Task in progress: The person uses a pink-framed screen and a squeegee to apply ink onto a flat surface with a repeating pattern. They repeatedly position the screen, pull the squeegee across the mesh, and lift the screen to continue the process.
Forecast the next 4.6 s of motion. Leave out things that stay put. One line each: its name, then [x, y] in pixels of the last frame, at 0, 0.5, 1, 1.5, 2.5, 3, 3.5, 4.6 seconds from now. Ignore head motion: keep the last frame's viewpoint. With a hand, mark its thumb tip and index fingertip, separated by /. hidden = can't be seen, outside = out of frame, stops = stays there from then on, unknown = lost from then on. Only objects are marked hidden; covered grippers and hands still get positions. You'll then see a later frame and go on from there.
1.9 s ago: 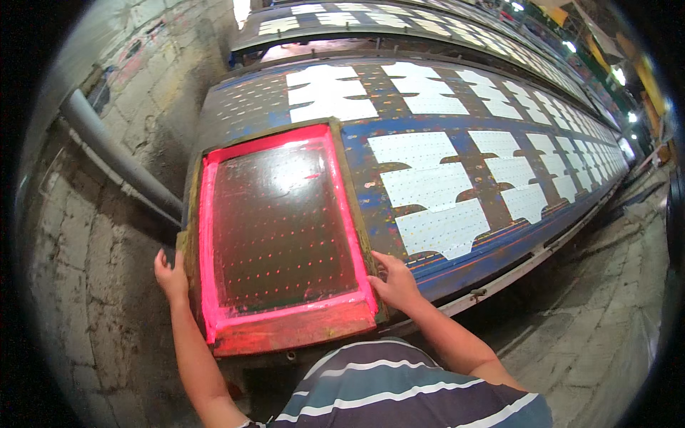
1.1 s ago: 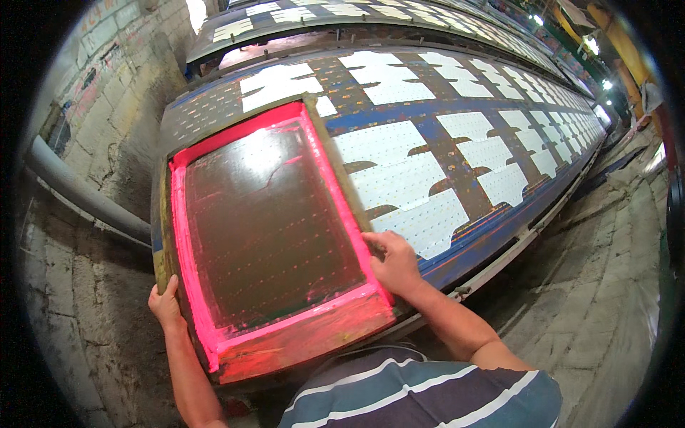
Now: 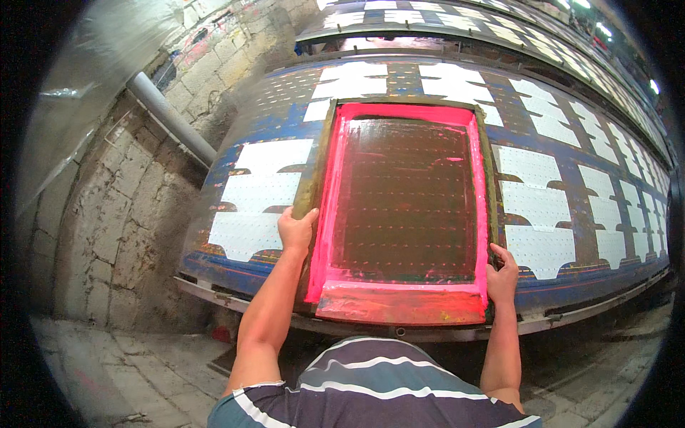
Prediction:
pink-edged printing screen: [405, 205] [407, 210] [399, 215] [397, 213] [400, 202] [406, 210] [407, 214] [498, 208]
ink-stained wooden squeegee: [401, 305] [403, 301] [411, 302] [407, 249] [406, 122] [410, 207] [403, 302] [498, 299]
left hand: [316, 210]/[309, 204] [321, 210]/[315, 208] [315, 202]/[312, 199] [309, 206]/[309, 202] [297, 214]/[302, 227] [302, 207]/[306, 223] [322, 211]/[314, 208] [406, 201]/[395, 193]
right hand: [489, 263]/[493, 245] [424, 318]/[415, 300] [421, 310]/[406, 293] [413, 253]/[401, 239] [417, 128]/[407, 123] [416, 212]/[410, 206] [389, 316]/[397, 296] [557, 266]/[561, 247]

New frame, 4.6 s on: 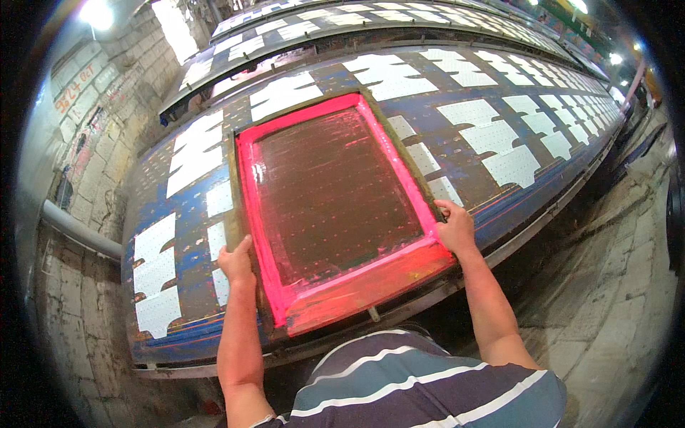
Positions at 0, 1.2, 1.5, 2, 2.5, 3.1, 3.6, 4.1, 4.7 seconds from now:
pink-edged printing screen: [334, 201] [392, 188] [392, 191] [390, 192] [388, 190] [384, 187] [389, 190] stops
ink-stained wooden squeegee: [371, 289] [438, 259] [433, 248] [436, 250] [379, 160] [358, 118] [379, 149] [431, 239] [445, 261]
left hand: [248, 236]/[239, 233] [323, 222]/[309, 227] [322, 215]/[305, 218] [317, 215]/[300, 218] [314, 227]/[299, 227] [309, 236]/[297, 236] [309, 226]/[296, 226] [316, 217]/[296, 218] [311, 222]/[301, 226]
right hand: [441, 221]/[437, 201] [462, 263]/[443, 252] [448, 251]/[427, 246] [445, 251]/[426, 242] [385, 164]/[370, 160] [362, 118]/[348, 114] [381, 149]/[372, 147] [434, 242]/[423, 238] [447, 274]/[443, 256]

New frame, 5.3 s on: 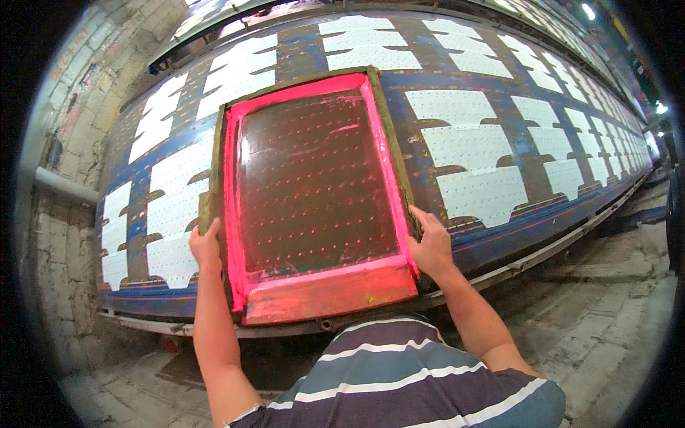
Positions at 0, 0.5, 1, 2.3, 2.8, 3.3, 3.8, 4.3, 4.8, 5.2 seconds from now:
pink-edged printing screen: [312, 190] [318, 186] [389, 163] [464, 161] [472, 164] [473, 167] [465, 161] [462, 156] [467, 165] [471, 168]
ink-stained wooden squeegee: [330, 296] [331, 300] [411, 271] [499, 249] [504, 240] [490, 200] [452, 99] [443, 80] [473, 144] [498, 227]
left hand: [216, 219]/[211, 219] [213, 221]/[211, 220] [267, 192]/[258, 186] [398, 181]/[382, 182] [390, 171]/[373, 165] [389, 176]/[374, 167] [383, 187]/[373, 178] [379, 192]/[371, 184] [380, 181]/[369, 172] [393, 169]/[370, 164]
right hand: [409, 238]/[412, 208] [418, 232]/[412, 212] [485, 201]/[481, 186] [520, 255]/[511, 243] [516, 243]/[501, 235] [495, 200]/[483, 191] [455, 100]/[444, 94] [447, 81]/[435, 75] [478, 146]/[466, 141] [502, 233]/[492, 225]

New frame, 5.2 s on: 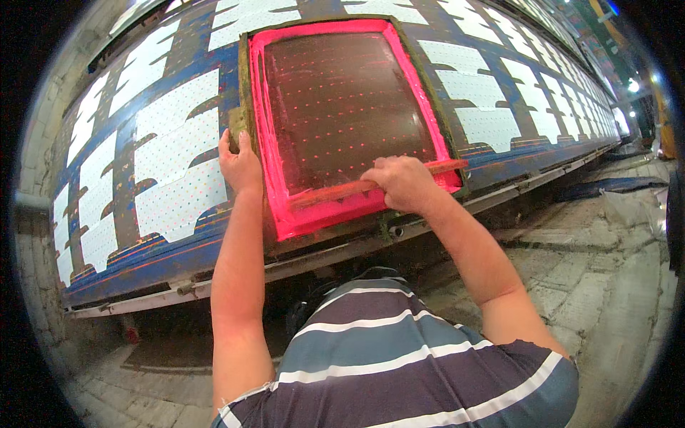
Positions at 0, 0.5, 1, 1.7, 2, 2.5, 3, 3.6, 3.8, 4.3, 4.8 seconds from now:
pink-edged printing screen: [345, 118] [347, 119] [350, 111] [363, 104] [410, 93] [476, 98] [482, 103] [464, 103] [471, 104] [475, 103] [469, 103]
ink-stained wooden squeegee: [377, 183] [384, 210] [374, 215] [390, 212] [435, 187] [497, 179] [498, 177] [507, 164] [506, 159] [503, 155] [463, 69]
left hand: [244, 131]/[228, 130] [249, 138]/[237, 142] [234, 148]/[225, 147] [230, 147]/[224, 145] [281, 114]/[272, 110] [400, 109]/[389, 103] [404, 110]/[394, 105] [408, 101]/[394, 99] [410, 98]/[393, 92] [417, 101]/[400, 95] [414, 108]/[398, 101]
right hand: [384, 189]/[368, 180] [375, 229]/[377, 207] [440, 159]/[442, 134] [458, 148]/[456, 132] [487, 134]/[485, 122] [522, 140]/[520, 131] [526, 140]/[526, 130] [507, 169]/[503, 162] [509, 167]/[501, 161] [507, 156]/[498, 146] [465, 72]/[457, 66]

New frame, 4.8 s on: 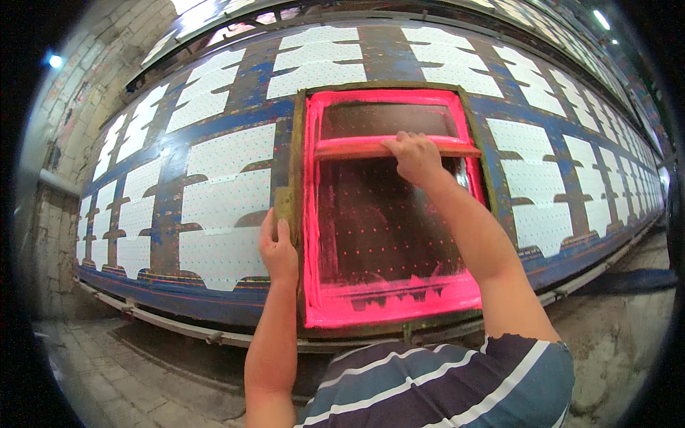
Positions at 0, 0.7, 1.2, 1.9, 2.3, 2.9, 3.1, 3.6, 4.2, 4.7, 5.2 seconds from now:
pink-edged printing screen: [390, 203] [386, 200] [387, 202] [396, 203] [405, 206] [408, 201] [413, 200] [485, 188] [541, 191] [508, 192] [524, 195]
ink-stained wooden squeegee: [398, 149] [391, 100] [409, 217] [416, 313] [407, 308] [414, 314] [417, 312] [487, 288] [540, 276] [561, 273] [552, 262]
left hand: [282, 220]/[273, 208] [273, 225]/[269, 215] [284, 211]/[276, 202] [294, 212]/[283, 210] [282, 216]/[275, 213] [280, 223]/[274, 217] [277, 220]/[271, 213] [362, 200]/[350, 189] [470, 203]/[459, 193] [461, 203]/[452, 195] [468, 194]/[456, 189]
right hand: [400, 153]/[389, 145] [394, 103]/[386, 99] [418, 220]/[402, 212] [397, 333]/[406, 311] [483, 270]/[490, 248] [488, 259]/[488, 239] [495, 256]/[493, 240] [546, 235]/[543, 223] [576, 234]/[574, 223] [564, 281]/[565, 268] [551, 268]/[546, 263]

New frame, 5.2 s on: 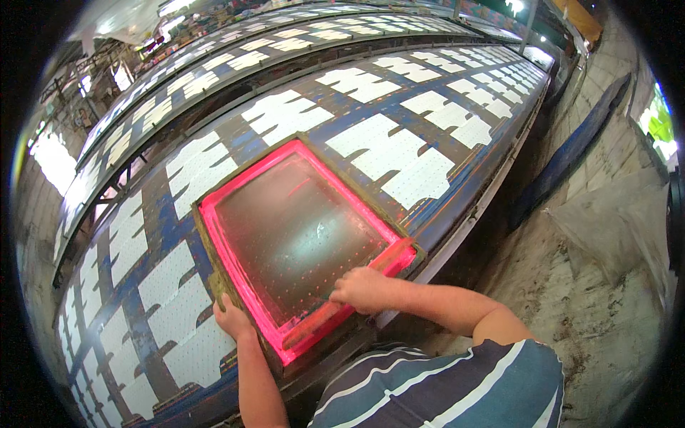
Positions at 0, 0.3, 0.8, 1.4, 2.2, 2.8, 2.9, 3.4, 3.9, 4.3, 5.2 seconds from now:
pink-edged printing screen: [298, 244] [299, 246] [294, 246] [291, 244] [297, 249] [302, 241] [303, 244] [303, 243] [354, 185] [395, 166] [394, 165]
ink-stained wooden squeegee: [349, 293] [358, 302] [328, 276] [262, 187] [274, 208] [348, 293] [351, 300] [352, 304] [406, 244] [451, 215] [452, 197]
left hand: [224, 293]/[222, 291] [224, 293]/[216, 291] [227, 294]/[218, 291] [225, 306]/[218, 303] [221, 307]/[231, 313] [234, 291]/[232, 296] [237, 292]/[232, 295] [226, 288]/[218, 286] [280, 240]/[269, 237] [346, 213]/[333, 213] [353, 204]/[340, 210]
right hand: [349, 301]/[340, 299] [369, 306]/[348, 304] [335, 274]/[318, 272] [263, 188]/[256, 189] [277, 203]/[270, 205] [352, 299]/[343, 295] [354, 310]/[346, 301] [395, 234]/[389, 214] [437, 186]/[428, 170] [468, 169]/[459, 156] [466, 195]/[455, 192]

